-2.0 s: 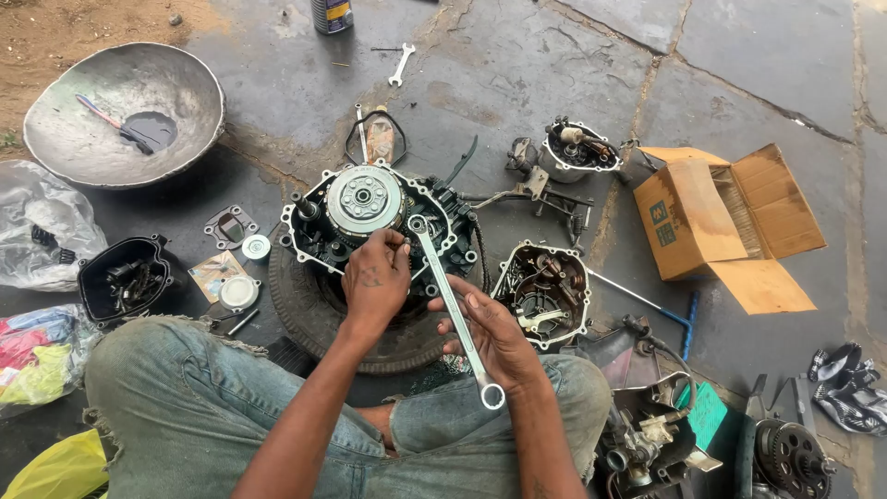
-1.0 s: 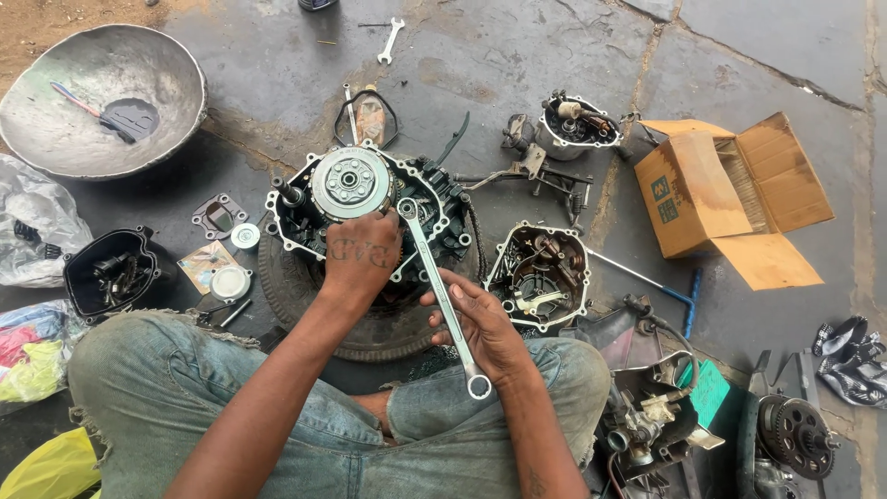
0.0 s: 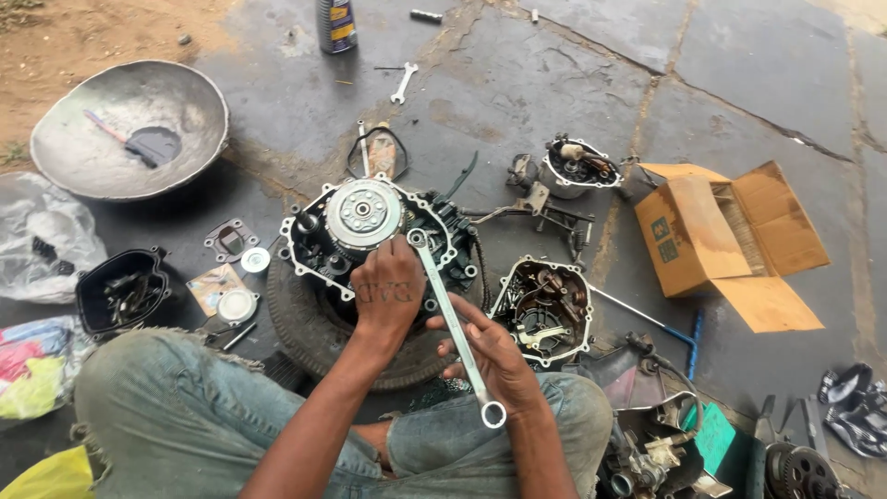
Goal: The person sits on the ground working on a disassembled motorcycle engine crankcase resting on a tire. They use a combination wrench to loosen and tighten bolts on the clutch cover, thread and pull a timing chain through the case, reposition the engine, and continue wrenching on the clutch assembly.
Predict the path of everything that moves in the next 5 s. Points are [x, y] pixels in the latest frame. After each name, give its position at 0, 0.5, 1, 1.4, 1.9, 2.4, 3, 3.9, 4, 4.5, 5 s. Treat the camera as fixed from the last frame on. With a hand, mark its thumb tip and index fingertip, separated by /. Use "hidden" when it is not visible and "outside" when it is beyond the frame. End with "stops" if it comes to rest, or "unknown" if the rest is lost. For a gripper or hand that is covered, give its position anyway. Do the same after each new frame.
long silver ring wrench: [455, 324] [458, 322] [458, 318] [454, 321] [438, 326] [427, 327] [424, 325] [429, 324] [432, 324] [435, 321] [418, 320]
round silver clutch drum: [363, 211] [363, 211] [363, 211] [363, 211] [363, 211] [363, 211] [363, 211] [363, 211] [363, 211] [386, 203] [392, 204]
left hand: [404, 254]/[401, 258] [389, 252]/[395, 237] [396, 249]/[401, 231] [400, 247]/[402, 233] [405, 244]/[400, 240] [403, 240]/[405, 228] [404, 232]/[401, 246] [325, 214]/[280, 183] [309, 217]/[301, 195] [363, 290]/[324, 210] [365, 287]/[326, 206]
right hand: [471, 326]/[446, 295] [467, 329]/[453, 294] [464, 324]/[453, 296] [458, 326]/[450, 296] [440, 329]/[444, 298] [430, 331]/[434, 298] [427, 327]/[431, 296] [429, 330]/[407, 327] [436, 333]/[406, 348] [440, 331]/[414, 353] [398, 349]/[377, 370]

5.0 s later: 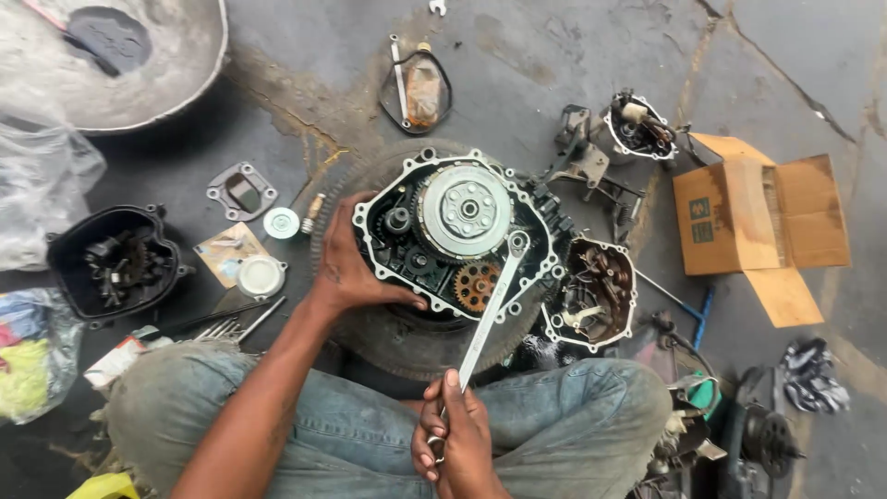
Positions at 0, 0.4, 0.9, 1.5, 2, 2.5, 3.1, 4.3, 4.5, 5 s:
long silver ring wrench: [478, 341] [492, 381] [567, 454] [691, 441] [688, 447] [675, 441] [655, 435] [627, 434] [609, 426] [622, 374]
round silver clutch drum: [468, 208] [449, 224] [449, 224] [449, 224] [449, 224] [449, 224] [449, 224] [453, 216] [454, 216] [454, 207]
left hand: [422, 301]/[374, 192] [452, 275]/[433, 260] [499, 303]/[485, 285] [476, 284]/[471, 286] [478, 275]/[475, 274] [470, 290]/[470, 290] [491, 285]/[491, 277] [480, 268]/[495, 259] [483, 272]/[495, 263] [477, 260]/[493, 255]
right hand: [458, 374]/[430, 395] [504, 363]/[479, 342] [497, 388]/[480, 353] [571, 385]/[555, 352] [570, 384]/[551, 353] [565, 377]/[545, 347] [556, 373]/[535, 346] [537, 382]/[511, 350] [532, 372]/[511, 339] [586, 329]/[556, 314]

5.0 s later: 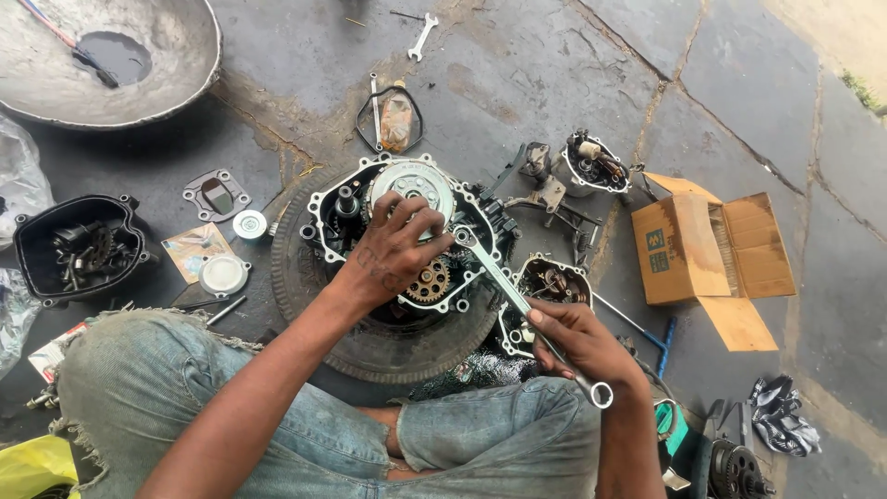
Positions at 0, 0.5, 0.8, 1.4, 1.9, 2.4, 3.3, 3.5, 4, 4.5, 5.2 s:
long silver ring wrench: [531, 313] [516, 324] [486, 335] [482, 336] [475, 337] [496, 334] [382, 373] stops
metal timing chain: hidden hidden hidden hidden hidden hidden [520, 245] [542, 212] [535, 189] [522, 204] [524, 193]
left hand: [432, 245]/[447, 241] [438, 246]/[450, 241] [438, 247]/[444, 239] [440, 245]/[442, 237] [438, 245]/[440, 239] [453, 252]/[454, 234] [420, 215]/[431, 207] [422, 207]/[412, 189] [439, 255]/[411, 172] [439, 243]/[383, 176] [415, 249]/[410, 152]
right hand: [533, 312]/[509, 302] [519, 324]/[497, 306] [488, 332]/[469, 310] [486, 336]/[463, 316] [479, 352]/[474, 316] [498, 352]/[486, 317] [533, 268]/[526, 271] [584, 199]/[574, 210] [576, 151]/[566, 158] [525, 182]/[520, 179] [553, 193]/[550, 181]

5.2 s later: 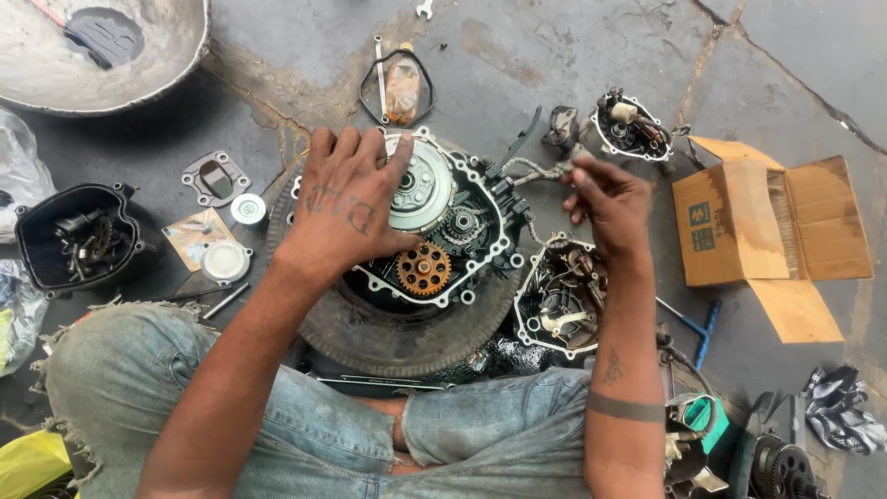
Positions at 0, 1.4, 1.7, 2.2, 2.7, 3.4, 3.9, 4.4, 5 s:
metal timing chain: [543, 175] [564, 206] [565, 212] [565, 213] [556, 218] [561, 215] [559, 217] [556, 221] [550, 185]
left hand: [414, 248]/[403, 136] [437, 234]/[388, 132] [443, 235]/[388, 135] [455, 230]/[380, 159] [453, 226]/[377, 129] [438, 236]/[365, 161] [429, 246]/[367, 151] [429, 242]/[360, 156] [394, 251]/[401, 147]
right hand: [577, 175]/[574, 160] [610, 184]/[611, 171] [615, 184]/[614, 174] [611, 185]/[610, 178] [579, 219]/[586, 195] [594, 186]/[594, 189] [598, 187]/[595, 195] [593, 200]/[593, 208] [599, 157]/[590, 163]

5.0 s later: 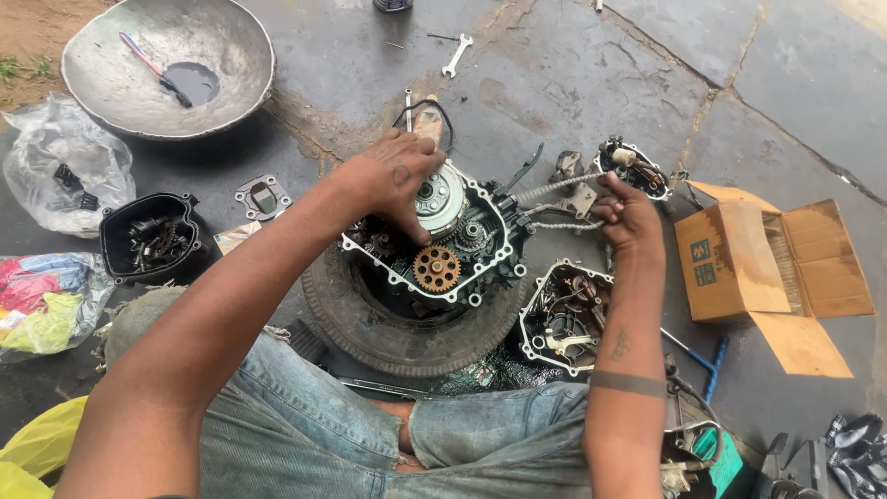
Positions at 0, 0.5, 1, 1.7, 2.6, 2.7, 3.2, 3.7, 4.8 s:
metal timing chain: [565, 201] [562, 203] [533, 194] [536, 193] [533, 189] [544, 187] [543, 199] [574, 198] [560, 207]
left hand: [423, 245]/[432, 160] [423, 241]/[440, 151] [418, 246]/[454, 157] [467, 243]/[452, 255] [495, 207]/[492, 208] [486, 217]/[485, 218] [487, 215]/[485, 211] [490, 244]/[482, 224] [471, 190]/[416, 152]
right hand: [609, 174]/[602, 180] [600, 176]/[614, 150] [549, 188]/[553, 183] [537, 194]/[531, 187] [522, 199]/[518, 191] [541, 183]/[538, 181] [554, 186]/[546, 199] [643, 175]/[623, 175] [625, 183]/[612, 182]

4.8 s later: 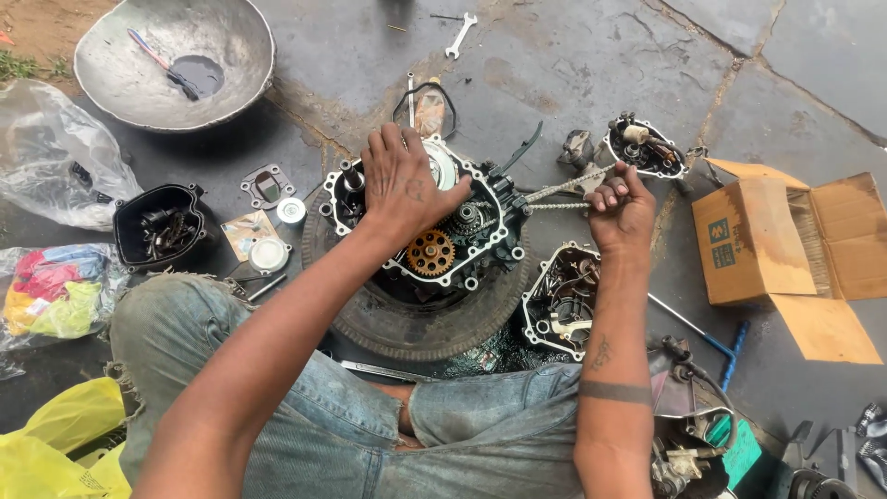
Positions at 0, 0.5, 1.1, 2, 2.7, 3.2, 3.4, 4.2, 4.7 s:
long silver ring wrench: [385, 371] [385, 371] [385, 371] [385, 371] [385, 371] [385, 371] [385, 371] [385, 371] [383, 346]
metal timing chain: [565, 194] [564, 188] [563, 195] [562, 200] [561, 189] [569, 181] [574, 183] [538, 224] [547, 223]
left hand: [464, 180]/[408, 143] [463, 185]/[417, 149] [459, 186]/[411, 131] [448, 218]/[429, 144] [468, 218]/[447, 157] [466, 204]/[447, 148] [465, 205]/[446, 155] [432, 227]/[439, 204] [433, 305]/[442, 273]
right hand: [634, 165]/[620, 165] [634, 156]/[619, 155] [632, 165]/[617, 165] [619, 165]/[609, 166] [629, 160]/[608, 161] [640, 132]/[619, 141] [642, 136]/[626, 149] [532, 251]/[539, 240] [433, 312]/[432, 303]

